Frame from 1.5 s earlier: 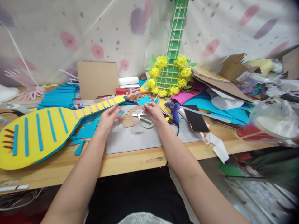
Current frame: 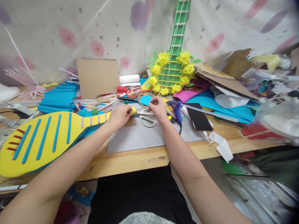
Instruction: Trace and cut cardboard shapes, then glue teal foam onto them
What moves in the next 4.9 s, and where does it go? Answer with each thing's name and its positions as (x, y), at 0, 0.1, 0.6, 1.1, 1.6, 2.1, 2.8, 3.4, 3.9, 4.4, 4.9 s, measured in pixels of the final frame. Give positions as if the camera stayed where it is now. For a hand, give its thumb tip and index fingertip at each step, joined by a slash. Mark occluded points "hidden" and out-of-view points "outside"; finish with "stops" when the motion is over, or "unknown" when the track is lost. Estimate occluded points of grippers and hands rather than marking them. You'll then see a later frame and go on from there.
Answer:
yellow cardboard guitar with teal stripes: (57, 134) (57, 134) (57, 135) (56, 134) (55, 135) (54, 135) (53, 136) (52, 136) (34, 138) (33, 138) (39, 137)
curved cardboard cutout: (140, 111) (139, 110) (137, 113) (136, 112) (137, 112) (136, 113) (136, 113) (136, 113) (134, 109) (133, 110) (140, 100)
left hand: (131, 115)/(132, 113) (131, 114)/(132, 113) (130, 116)/(129, 110) (131, 117)/(127, 105) (133, 118)/(129, 104) (131, 116)/(127, 106) (130, 117)/(125, 107) (130, 116)/(125, 106) (124, 110)/(122, 101) (124, 111)/(123, 103) (115, 107)/(114, 97)
right hand: (148, 103)/(151, 102) (148, 100)/(151, 99) (137, 114)/(140, 108) (136, 114)/(139, 109) (136, 114)/(138, 109) (136, 114)/(137, 112) (135, 115)/(138, 112) (135, 114)/(137, 111) (137, 112)/(139, 109) (134, 112)/(137, 109) (150, 98)/(150, 100)

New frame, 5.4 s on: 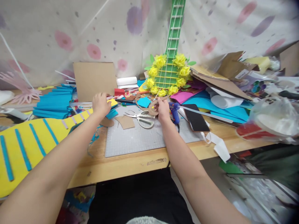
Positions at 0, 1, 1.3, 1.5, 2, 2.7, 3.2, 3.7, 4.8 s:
curved cardboard cutout: (152, 108) (141, 118) (141, 118) (138, 122) (124, 123) (124, 123) (123, 124) (123, 123) (125, 123)
white-handled scissors: (142, 119) (142, 119) (142, 119) (142, 119) (136, 118) (140, 113) (130, 116) (128, 118) (130, 120)
left hand: (111, 101)/(110, 96) (99, 88)/(102, 89) (107, 84)/(108, 86) (137, 110)/(136, 109) (120, 115)/(120, 114) (119, 112)/(118, 113) (119, 110)/(117, 113) (117, 109)/(116, 112) (121, 109)/(118, 114)
right hand: (157, 98)/(156, 99) (142, 109)/(142, 109) (141, 108)/(143, 109) (134, 112)/(138, 112) (140, 120)/(142, 117) (141, 114)/(143, 114) (131, 117)/(132, 120) (129, 120)/(132, 122) (130, 122)/(132, 124)

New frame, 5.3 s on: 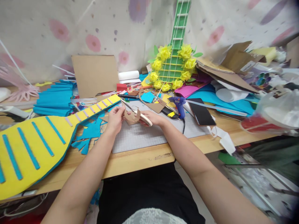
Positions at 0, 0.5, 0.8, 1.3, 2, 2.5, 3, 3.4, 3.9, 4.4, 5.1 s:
curved cardboard cutout: (131, 119) (129, 122) (127, 123) (127, 124) (120, 114) (117, 112) (120, 114) (120, 114) (120, 114) (122, 120) (128, 116)
white-handled scissors: (141, 115) (144, 108) (147, 105) (148, 103) (143, 114) (140, 112) (139, 114) (140, 114) (140, 114) (143, 111) (146, 106)
left hand: (126, 106)/(122, 110) (126, 107)/(124, 108) (127, 109)/(124, 106) (125, 108)/(122, 107) (111, 103)/(107, 104) (107, 101)/(102, 103) (109, 102)/(106, 103) (110, 102)/(106, 103) (110, 103)/(107, 104) (117, 105)/(113, 104) (132, 113)/(129, 111)
right hand: (135, 118)/(139, 119) (139, 108)/(143, 111) (147, 109)/(151, 108) (150, 107)/(151, 104) (137, 118)/(143, 116) (134, 117)/(142, 119) (133, 117)/(142, 120) (134, 117)/(142, 120) (134, 118)/(142, 119) (145, 114)/(147, 108) (132, 116)/(134, 110)

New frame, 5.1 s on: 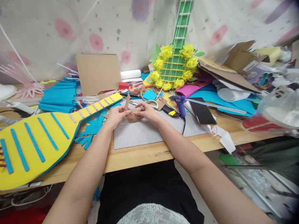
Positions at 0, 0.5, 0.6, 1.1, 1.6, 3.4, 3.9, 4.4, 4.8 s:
curved cardboard cutout: (129, 113) (129, 115) (130, 115) (127, 116) (131, 108) (143, 93) (144, 95) (143, 92) (140, 104)
square cardboard sheet: (98, 73) (98, 73) (98, 73) (98, 73) (98, 73) (98, 73) (95, 72) (87, 60) (127, 89)
left hand: (133, 110)/(131, 109) (132, 108)/(130, 112) (132, 109)/(130, 113) (131, 108)/(128, 112) (133, 110)/(128, 115) (103, 87)/(102, 88) (89, 86)/(84, 84) (88, 82)/(83, 78) (124, 106)/(121, 106)
right hand: (134, 113)/(136, 108) (135, 118)/(137, 113) (135, 118)/(137, 114) (135, 115)/(138, 114) (140, 104)/(143, 106) (147, 100)/(149, 103) (147, 100)/(149, 103) (150, 95)/(153, 98) (153, 100)/(152, 99)

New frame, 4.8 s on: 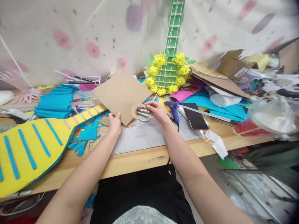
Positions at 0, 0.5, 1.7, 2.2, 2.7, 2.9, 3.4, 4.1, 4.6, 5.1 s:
yellow cardboard guitar with teal stripes: (42, 138) (42, 138) (41, 141) (35, 140) (29, 133) (34, 136) stops
curved cardboard cutout: (135, 111) (126, 115) (132, 109) (139, 105) (132, 116) (129, 119) (129, 123) (125, 122) (123, 120) (122, 123)
white-handled scissors: (143, 114) (143, 114) (143, 114) (143, 114) (143, 114) (143, 114) (143, 114) (140, 112) (142, 103) (142, 95)
square cardboard sheet: (122, 95) (128, 102) (130, 87) (134, 90) (118, 107) (113, 114) (110, 115) stops
left hand: (119, 112)/(116, 112) (120, 112)/(119, 112) (110, 116)/(103, 108) (89, 109)/(81, 100) (83, 104)/(74, 98) (93, 101)/(87, 94) (128, 122)/(127, 114) (125, 122)/(123, 114) (121, 119)/(118, 111) (126, 124)/(121, 111)
right hand: (146, 106)/(146, 106) (133, 109)/(133, 109) (134, 115)/(137, 104) (141, 111)/(142, 104) (136, 125)/(134, 116) (134, 128)/(131, 119) (131, 130)/(133, 119) (144, 113)/(144, 109) (147, 104)/(148, 103) (145, 95)/(146, 94)

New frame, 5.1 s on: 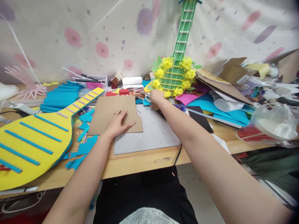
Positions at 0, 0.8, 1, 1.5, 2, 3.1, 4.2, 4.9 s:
curved cardboard cutout: (128, 123) (127, 122) (130, 123) (134, 125) stops
black marker pen: hidden (141, 90) (135, 87) (152, 108) (148, 114) (147, 119) (148, 118) (149, 111)
left hand: (132, 124)/(127, 111) (132, 126)/(127, 110) (134, 126)/(130, 111) (139, 130)/(135, 111) (141, 131)/(137, 112) (144, 128)/(138, 116) (144, 129)/(136, 112) (143, 130)/(135, 111)
right hand: (151, 96)/(152, 95) (142, 98)/(146, 96) (137, 100)/(139, 98) (144, 108)/(144, 107) (141, 117)/(142, 110) (143, 126)/(140, 114) (139, 120)/(143, 113) (141, 115)/(143, 118)

